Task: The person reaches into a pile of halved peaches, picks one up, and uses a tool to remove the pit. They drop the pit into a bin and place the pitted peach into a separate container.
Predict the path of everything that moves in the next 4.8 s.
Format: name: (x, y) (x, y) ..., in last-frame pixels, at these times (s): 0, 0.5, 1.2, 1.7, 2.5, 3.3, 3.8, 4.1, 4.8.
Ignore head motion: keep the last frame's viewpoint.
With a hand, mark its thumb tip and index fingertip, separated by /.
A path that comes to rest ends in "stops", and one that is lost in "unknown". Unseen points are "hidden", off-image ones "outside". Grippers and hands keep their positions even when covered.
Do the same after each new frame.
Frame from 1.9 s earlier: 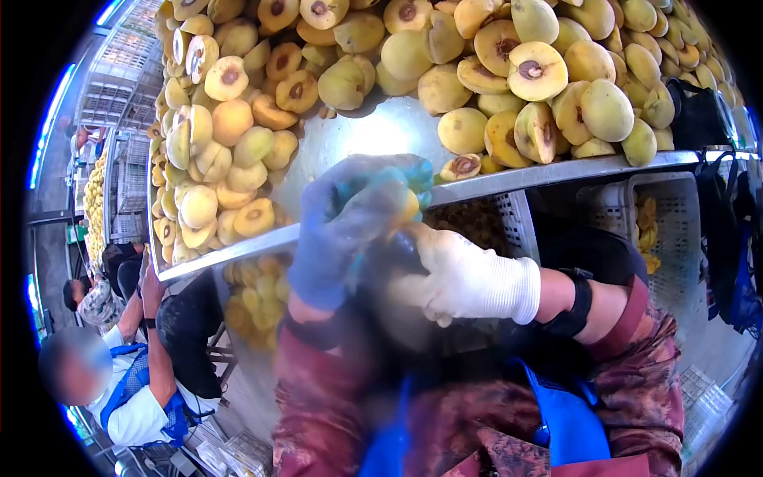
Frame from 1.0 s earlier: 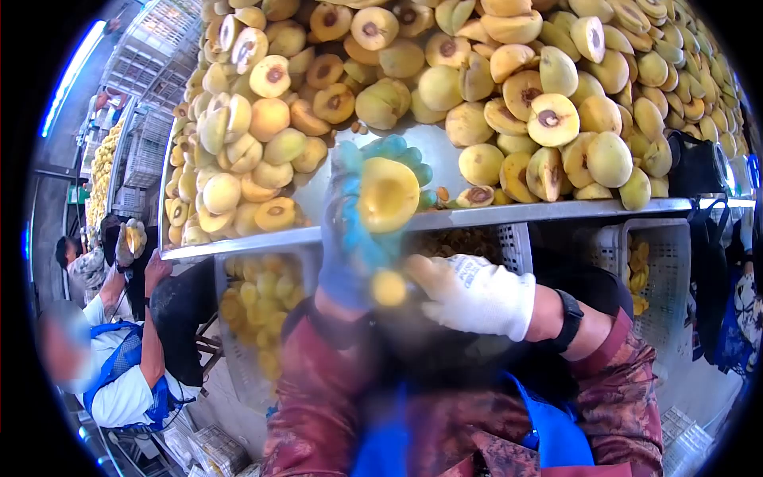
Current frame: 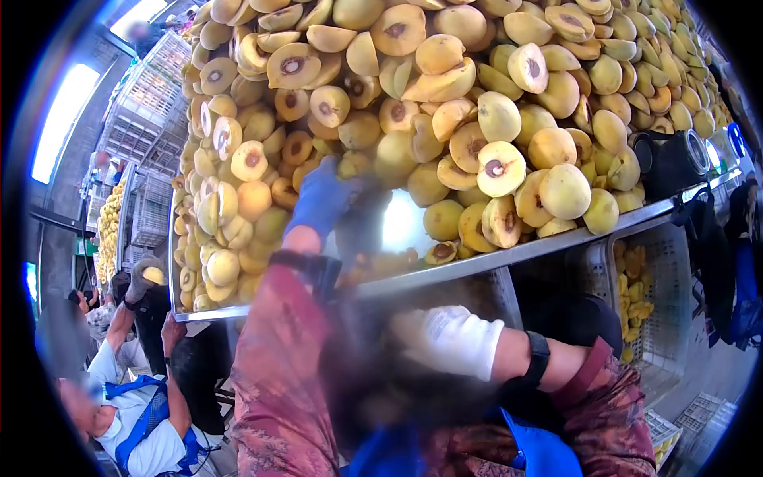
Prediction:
black-handled pitting tool: (388, 307) (389, 289) (381, 301) (379, 318) (398, 353) (395, 330) hidden hidden hidden
greenish-yellow peach half: (355, 166) (341, 269) (354, 281) (360, 293) (395, 313) (398, 286) (278, 341) hidden hidden
left hand: (359, 180)/(338, 162) (287, 251)/(337, 226) (305, 273)/(341, 241) (321, 284)/(350, 251) (387, 299)/(395, 286) (376, 289)/(373, 268) (258, 322)/(261, 309) (251, 295)/(213, 268) (314, 233)/(294, 198)
right hand: (405, 351)/(405, 335) (380, 312)/(392, 280) (379, 318)/(384, 290) (375, 344)/(378, 311) (379, 373)/(391, 372) (387, 358)/(380, 336) (435, 331)/(430, 328) (443, 329)/(436, 323) (420, 336)/(413, 326)

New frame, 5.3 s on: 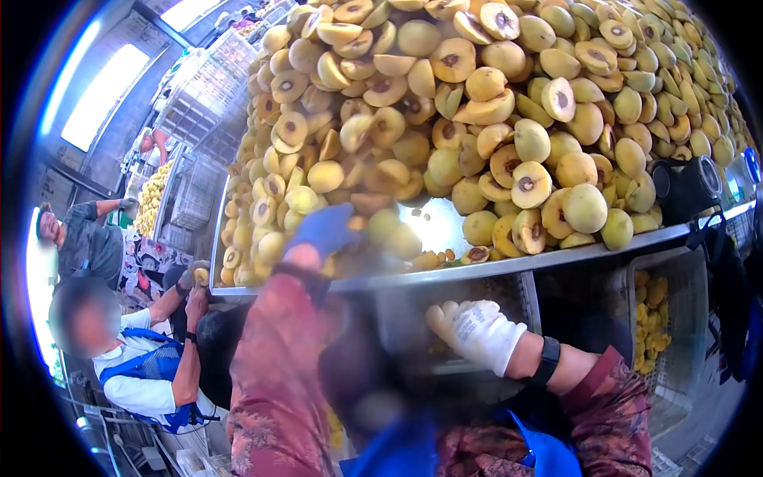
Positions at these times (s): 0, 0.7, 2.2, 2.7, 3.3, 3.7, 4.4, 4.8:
black-handled pitting tool: hidden (431, 294) (416, 303) (428, 317) hidden hidden (422, 276) (418, 282)
orange-yellow peach half: hidden (349, 242) (408, 274) (423, 280) (359, 278) hidden hidden hidden
pale yellow peach half: (310, 159) (310, 159) (310, 159) (310, 159) (310, 159) (310, 159) (371, 241) (394, 260)
left hand: (360, 236)/(352, 223) (354, 247)/(348, 211) (379, 255)/(411, 239) (423, 268)/(442, 259) (320, 251)/(362, 240) (325, 242)/(300, 219) (381, 252)/(375, 226) (368, 234)/(397, 212)
right hand: (448, 330)/(445, 320) (421, 314)/(424, 288) (414, 319)/(419, 295) (417, 340)/(420, 332) (440, 344)/(429, 332) (445, 344)/(440, 335) (408, 296)/(421, 272) (409, 295)/(423, 274)

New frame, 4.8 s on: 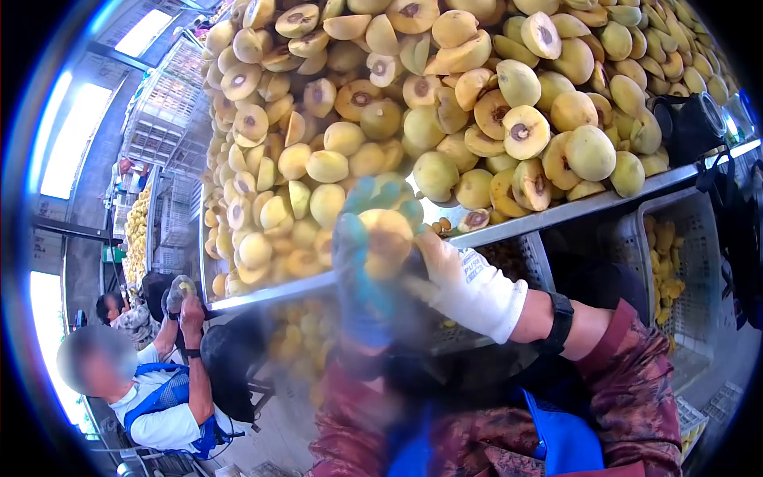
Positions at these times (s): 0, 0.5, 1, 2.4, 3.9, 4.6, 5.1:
black-handled pitting tool: (414, 262) (415, 264) (422, 281) (433, 307) hidden (417, 278) (417, 270)
pale yellow peach half: (384, 241) (390, 249) (402, 259) (415, 272) hidden hidden hidden
greenish-yellow peach half: (382, 193) (382, 193) (382, 193) (382, 193) (391, 190) (376, 255) (388, 262)
left hand: (343, 218)/(375, 186) (347, 236)/(385, 202) (363, 244)/(394, 214) (428, 266)/(440, 250) (394, 192)/(379, 171) (327, 228)/(376, 206) (348, 249)/(382, 215)
right hand: (407, 280)/(418, 252) (409, 273)/(418, 261) (421, 278)/(422, 279) (427, 336)/(428, 323) (458, 318)/(451, 297) (409, 299)/(418, 268) (416, 282)/(423, 264)

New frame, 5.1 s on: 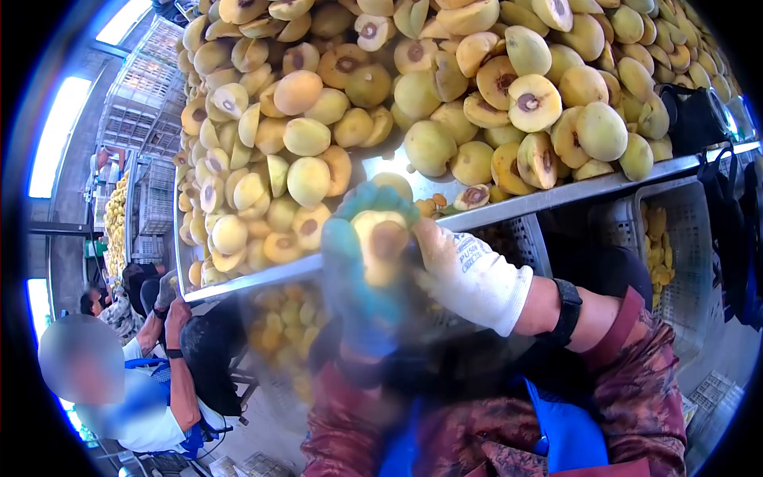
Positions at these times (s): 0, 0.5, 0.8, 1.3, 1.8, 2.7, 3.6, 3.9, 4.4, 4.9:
black-handled pitting tool: (412, 253) (404, 269) (402, 265) (415, 281) (463, 315) hidden (414, 244) (406, 247) (412, 267) (421, 282)
greenish-yellow peach half: (380, 244) (379, 250) (381, 246) (404, 254) (434, 268) hidden hidden hidden hidden hidden
small yellow peach half: (391, 190) (391, 190) (391, 190) (391, 190) (391, 190) (391, 190) (377, 228) (379, 232) (393, 243) (413, 248)
left hand: (333, 231)/(372, 189) (330, 233)/(355, 198) (345, 236)/(356, 196) (385, 221)/(404, 206) (423, 248)/(439, 230) (355, 230)/(325, 194) (331, 199)/(376, 179) (368, 212)/(380, 183) (365, 218)/(388, 197) (393, 218)/(415, 208)
right hand: (412, 266)/(419, 246) (405, 282)/(403, 256) (399, 278)/(399, 254) (416, 303)/(420, 275) (443, 348)/(461, 345) (462, 302)/(455, 296) (410, 265)/(421, 232) (409, 260)/(416, 238) (411, 291)/(418, 263) (417, 312)/(421, 277)

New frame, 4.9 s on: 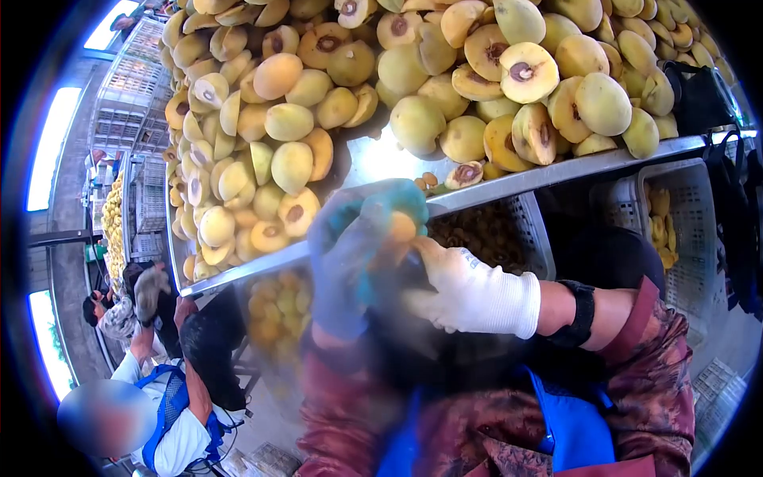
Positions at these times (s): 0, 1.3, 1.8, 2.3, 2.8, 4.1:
black-handled pitting tool: (411, 268) (443, 289) (463, 271) (439, 268) (403, 264) (393, 254)
small yellow peach half: (399, 233) (258, 301) hidden hidden hidden hidden
pale yellow peach half: (292, 166) (292, 166) (292, 166) (288, 167) (299, 231) (366, 230)
left hand: (373, 201)/(399, 189) (205, 281)/(248, 252) (252, 297)/(220, 281) (315, 186)/(300, 142) (239, 210)/(285, 184) (327, 231)/(338, 196)
right hand: (407, 301)/(411, 264) (463, 283)/(455, 276) (481, 268)/(475, 264) (462, 276)/(456, 269) (395, 296)/(397, 256) (391, 253)/(396, 249)

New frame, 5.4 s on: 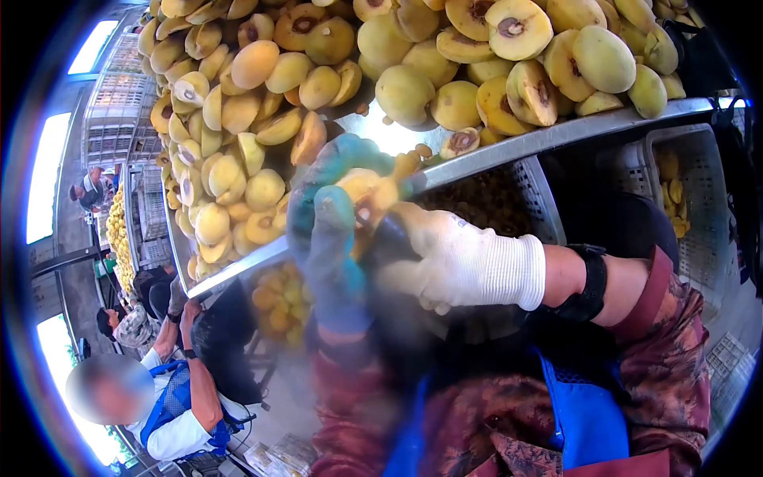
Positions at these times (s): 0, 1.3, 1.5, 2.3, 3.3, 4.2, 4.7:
black-handled pitting tool: (392, 238) (420, 272) (436, 299) (401, 271) (445, 250) (423, 159) (381, 216)
pale yellow peach half: (367, 203) (373, 227) (378, 240) (309, 260) hidden hidden hidden
orange peach half: (309, 138) (309, 138) (309, 138) (309, 138) (309, 138) (369, 195) (345, 210)
left hand: (323, 199)/(337, 152) (406, 235)/(408, 190) (402, 252)/(414, 201) (224, 248)/(301, 196) (269, 308)/(233, 284) (338, 241)/(317, 167) (271, 207)/(299, 161)
right hand: (386, 275)/(395, 249) (407, 312)/(411, 292) (411, 335)/(428, 339) (404, 308)/(392, 269) (470, 243)/(459, 234) (373, 176)/(377, 174) (374, 239)/(384, 203)

